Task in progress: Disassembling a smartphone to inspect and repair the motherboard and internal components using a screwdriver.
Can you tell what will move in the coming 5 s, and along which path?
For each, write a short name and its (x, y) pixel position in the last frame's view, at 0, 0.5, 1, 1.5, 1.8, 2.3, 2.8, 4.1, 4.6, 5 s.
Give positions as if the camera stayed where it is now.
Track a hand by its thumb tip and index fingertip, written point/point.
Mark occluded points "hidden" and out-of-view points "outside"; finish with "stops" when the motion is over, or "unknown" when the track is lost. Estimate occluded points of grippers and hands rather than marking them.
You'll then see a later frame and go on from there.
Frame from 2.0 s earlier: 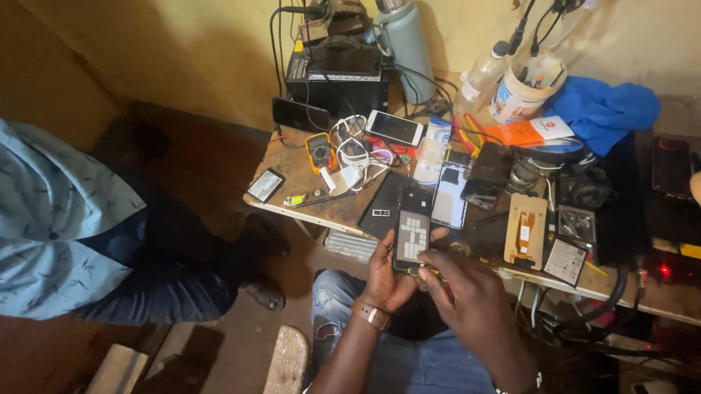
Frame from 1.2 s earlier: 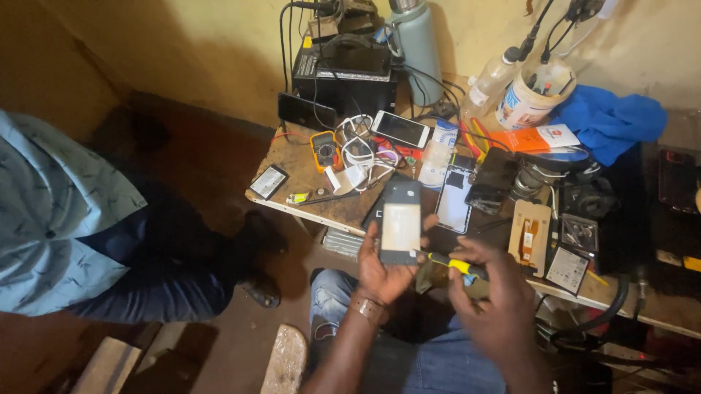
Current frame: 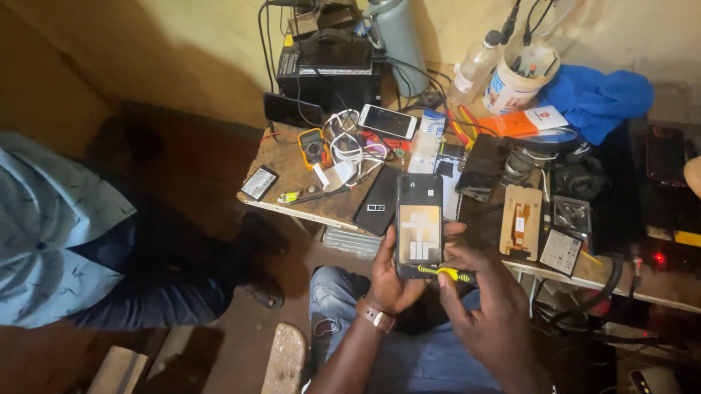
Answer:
right hand: (444, 278)/(450, 250) (438, 281)/(440, 255) (437, 279)/(424, 254) (441, 279)/(434, 255) (443, 293)/(428, 268) (442, 286)/(425, 261) (450, 292)/(435, 264) (435, 288)/(441, 262) (451, 282)/(444, 257) (448, 278)/(445, 260)

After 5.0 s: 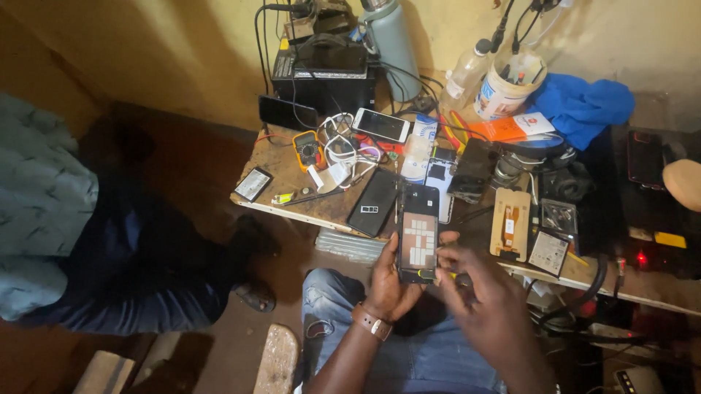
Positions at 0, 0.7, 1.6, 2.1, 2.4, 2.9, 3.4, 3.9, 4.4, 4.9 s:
black smartphone with open back: (418, 234) (417, 234) (356, 223) (354, 213) (372, 218) (383, 221) (381, 229) (386, 240) (380, 212) (367, 204)
yellow and black screwdriver: (440, 278) (444, 276) (395, 211) (417, 237) (438, 261) (451, 266) (429, 269) (424, 293) (416, 247) (405, 242)
left hand: (395, 232)/(441, 227) (391, 232)/(443, 227) (362, 242)/(362, 237) (354, 221)/(375, 202) (333, 219)/(397, 206) (340, 221)/(412, 209) (359, 224)/(407, 218) (366, 239)/(406, 234) (359, 213)/(402, 205) (347, 208)/(387, 197)
right hand: (443, 278)/(439, 260) (441, 282)/(443, 256) (391, 215)/(391, 198) (413, 238)/(419, 213) (434, 262)/(442, 234) (449, 268)/(457, 241) (421, 275)/(424, 252) (423, 300)/(415, 276) (418, 246)/(411, 227) (404, 253)/(393, 233)

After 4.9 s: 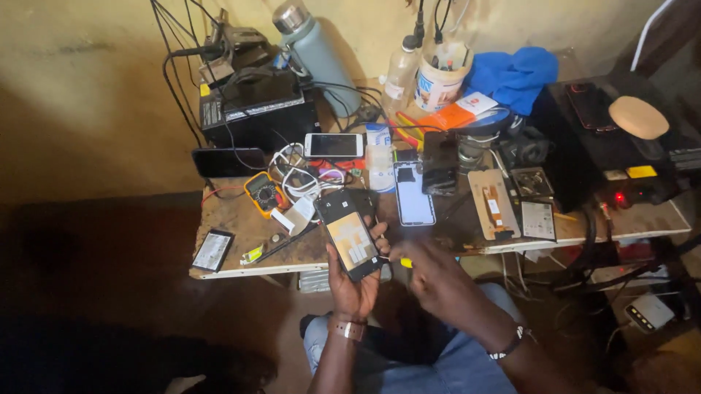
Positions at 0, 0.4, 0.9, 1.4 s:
right hand: (408, 275)/(390, 258) (405, 265)/(392, 245) (392, 263)/(380, 238) (396, 268)/(383, 238)

